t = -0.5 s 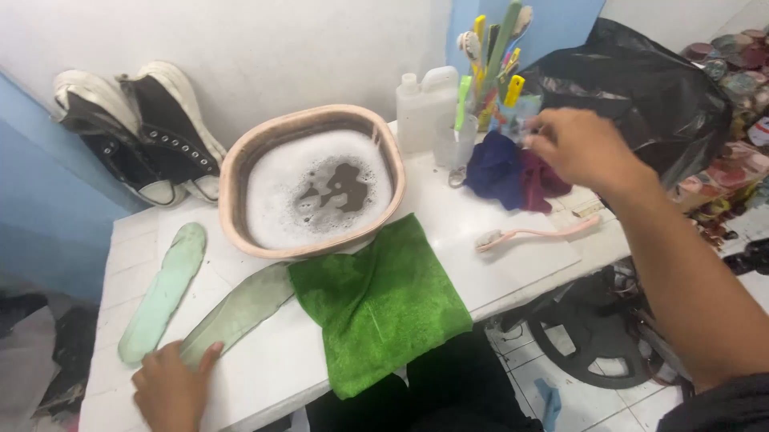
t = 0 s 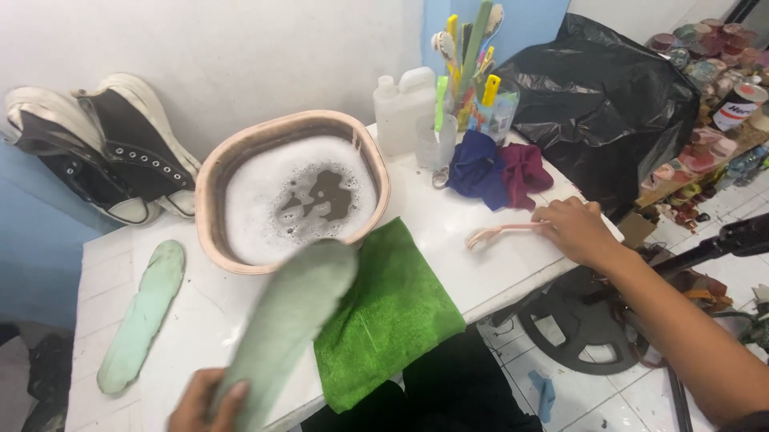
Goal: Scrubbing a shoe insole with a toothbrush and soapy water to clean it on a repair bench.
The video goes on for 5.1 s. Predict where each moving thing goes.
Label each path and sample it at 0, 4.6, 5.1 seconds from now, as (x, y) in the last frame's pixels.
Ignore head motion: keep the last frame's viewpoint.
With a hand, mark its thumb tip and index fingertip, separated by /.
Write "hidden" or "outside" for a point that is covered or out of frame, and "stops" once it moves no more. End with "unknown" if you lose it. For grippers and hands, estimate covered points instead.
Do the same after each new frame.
pale green shoe insole: (286, 330) (391, 263) (391, 263)
pink long-handled brush: (529, 227) (543, 41) (552, 67)
right hand: (538, 226)/(534, 226) (544, 54)/(540, 58) (557, 73)/(557, 71)

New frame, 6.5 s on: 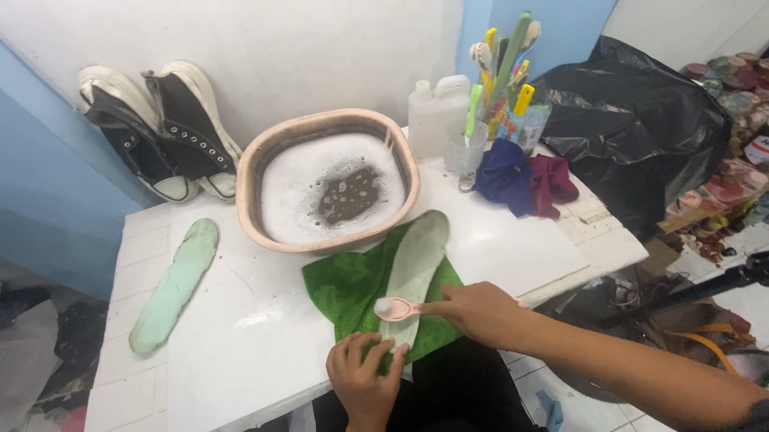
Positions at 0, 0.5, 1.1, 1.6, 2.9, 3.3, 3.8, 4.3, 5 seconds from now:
pink long-handled brush: (449, 307) (466, 329) (480, 271) (473, 263) (463, 256) (454, 281) (443, 288) (432, 285) (446, 265)
left hand: (405, 347)/(392, 345) (406, 341)/(383, 327) (413, 340)/(382, 323) (412, 341)/(382, 324) (411, 335)/(380, 319) (409, 336)/(380, 322) (412, 335)/(382, 316) (414, 334)/(382, 317) (402, 342)/(397, 338)
right hand: (458, 309)/(420, 305) (454, 321)/(430, 313) (462, 288)/(442, 283) (462, 268)/(453, 262) (422, 286)/(437, 273) (425, 299)/(437, 282) (419, 301)/(431, 284) (415, 300)/(424, 281) (412, 287)/(430, 269)

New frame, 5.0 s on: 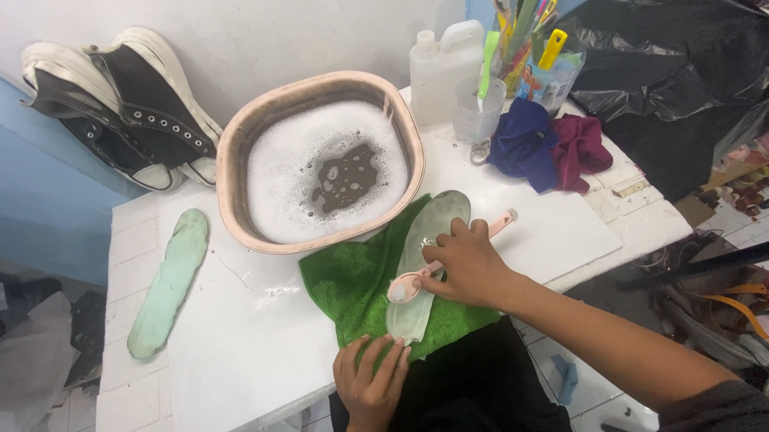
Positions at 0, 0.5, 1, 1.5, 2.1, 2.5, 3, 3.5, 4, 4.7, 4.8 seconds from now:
pink long-handled brush: (454, 256) (442, 264) (439, 242) (441, 228) (450, 231) (454, 249) (447, 265) (478, 283) (473, 283) (477, 270) (483, 275)
left hand: (406, 346)/(401, 343) (409, 346)/(400, 346) (407, 340)/(399, 348) (407, 344)/(397, 349) (407, 345)/(399, 349) (407, 348)/(398, 350) (413, 350)/(401, 343) (396, 334)/(405, 333) (410, 338)/(405, 340) (410, 340)/(408, 330) (408, 335)/(409, 328)
right hand: (416, 282)/(436, 259) (411, 293)/(425, 266) (404, 272)/(422, 250) (403, 267)/(418, 239) (403, 281)/(414, 250) (424, 288)/(439, 259) (423, 292)/(425, 280) (425, 313)/(457, 300) (423, 307)/(456, 292) (429, 279)/(439, 268) (434, 282)/(442, 268)

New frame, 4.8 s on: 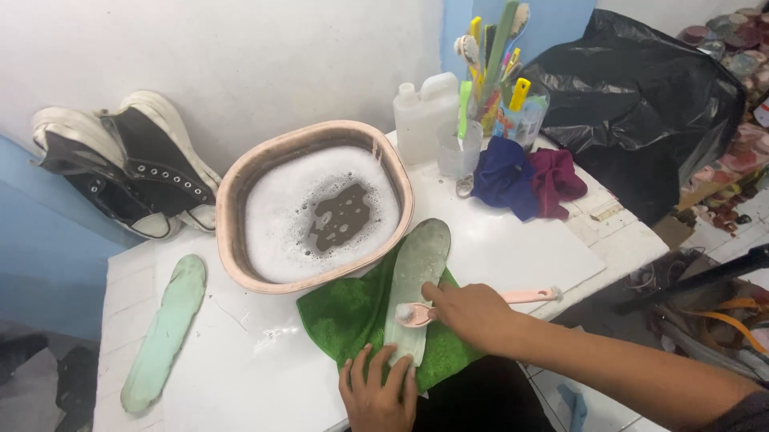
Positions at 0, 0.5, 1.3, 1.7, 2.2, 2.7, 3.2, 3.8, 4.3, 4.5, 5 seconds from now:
pale green shoe insole: (413, 292) (419, 314) (414, 310) (416, 313) (415, 309) (406, 320) (405, 314) (401, 309) (403, 303) (402, 306) (404, 313)
pink long-handled brush: (478, 304) (485, 251) (451, 292) (469, 240) (470, 239) (466, 310) (469, 337) (468, 334) (483, 301) (477, 285) (473, 279)
left hand: (409, 369)/(410, 362) (428, 397)/(423, 394) (422, 391)/(421, 385) (423, 394)/(421, 387) (420, 393)/(420, 386) (407, 394)/(411, 396) (406, 390)/(411, 395) (398, 384)/(396, 394) (406, 389)/(395, 387) stops
right hand: (432, 313)/(438, 299) (439, 281)/(458, 275) (411, 302)/(429, 296) (437, 264)/(433, 260) (420, 260)/(438, 259) (417, 334)/(447, 326) (419, 347)/(450, 349) (419, 348)/(445, 340) (428, 335)/(452, 331) (420, 312)/(449, 311) (423, 309)/(434, 292)

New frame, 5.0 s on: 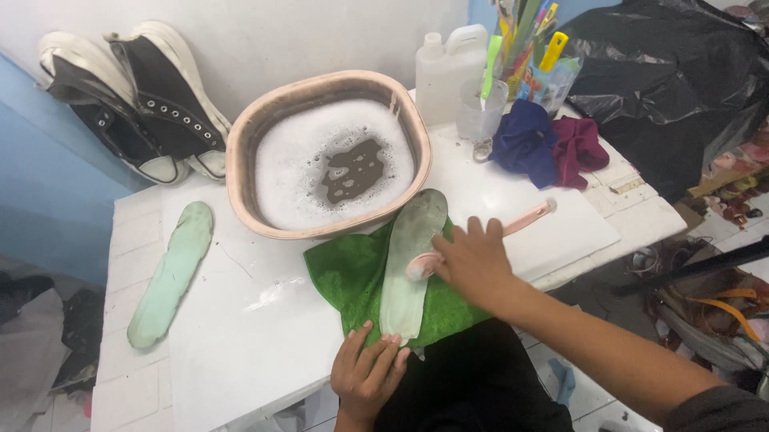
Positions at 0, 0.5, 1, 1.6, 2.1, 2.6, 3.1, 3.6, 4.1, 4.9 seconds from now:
pink long-handled brush: (482, 238) (449, 275) (450, 239) (449, 263) (454, 259) (471, 244) (452, 273) (462, 234) (444, 269) (450, 254)
left hand: (405, 342)/(398, 338) (401, 340)/(395, 343) (405, 348)/(395, 354) (410, 347)/(398, 349) (407, 342)/(397, 353) (400, 349)/(393, 346) (395, 341)/(388, 342) (396, 341)/(381, 326) (397, 337)/(379, 319) (396, 336)/(395, 336)
right hand: (428, 264)/(440, 250) (407, 305)/(424, 283) (411, 290)/(421, 267) (423, 305)/(428, 279) (419, 301)/(428, 283) (425, 284)/(439, 264) (417, 306)/(433, 288) (421, 286)/(438, 268) (411, 309)/(434, 289) (416, 295)/(425, 269)

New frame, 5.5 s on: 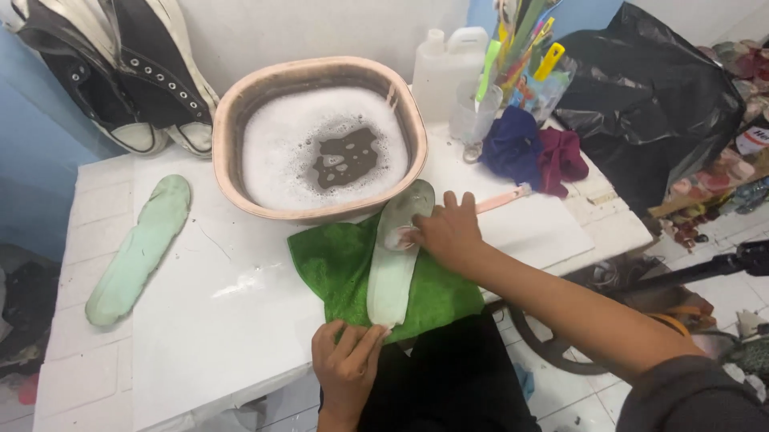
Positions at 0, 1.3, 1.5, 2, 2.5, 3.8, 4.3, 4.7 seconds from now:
pink long-handled brush: (459, 214) (428, 252) (426, 252) (429, 227) (482, 234) (468, 306) (486, 273) (469, 297)
left hand: (385, 330)/(381, 329) (387, 327)/(378, 328) (387, 327)/(378, 329) (386, 332)/(375, 331) (386, 329)/(380, 330) (392, 328)/(392, 326) (390, 335)/(394, 338) (386, 334)/(392, 334)
right hand: (401, 264)/(422, 249) (401, 269)/(406, 261) (394, 290)/(406, 268) (390, 263)/(401, 254) (422, 266)/(440, 261) (421, 311)/(415, 300) (461, 288)/(419, 280) (441, 290)/(412, 288)

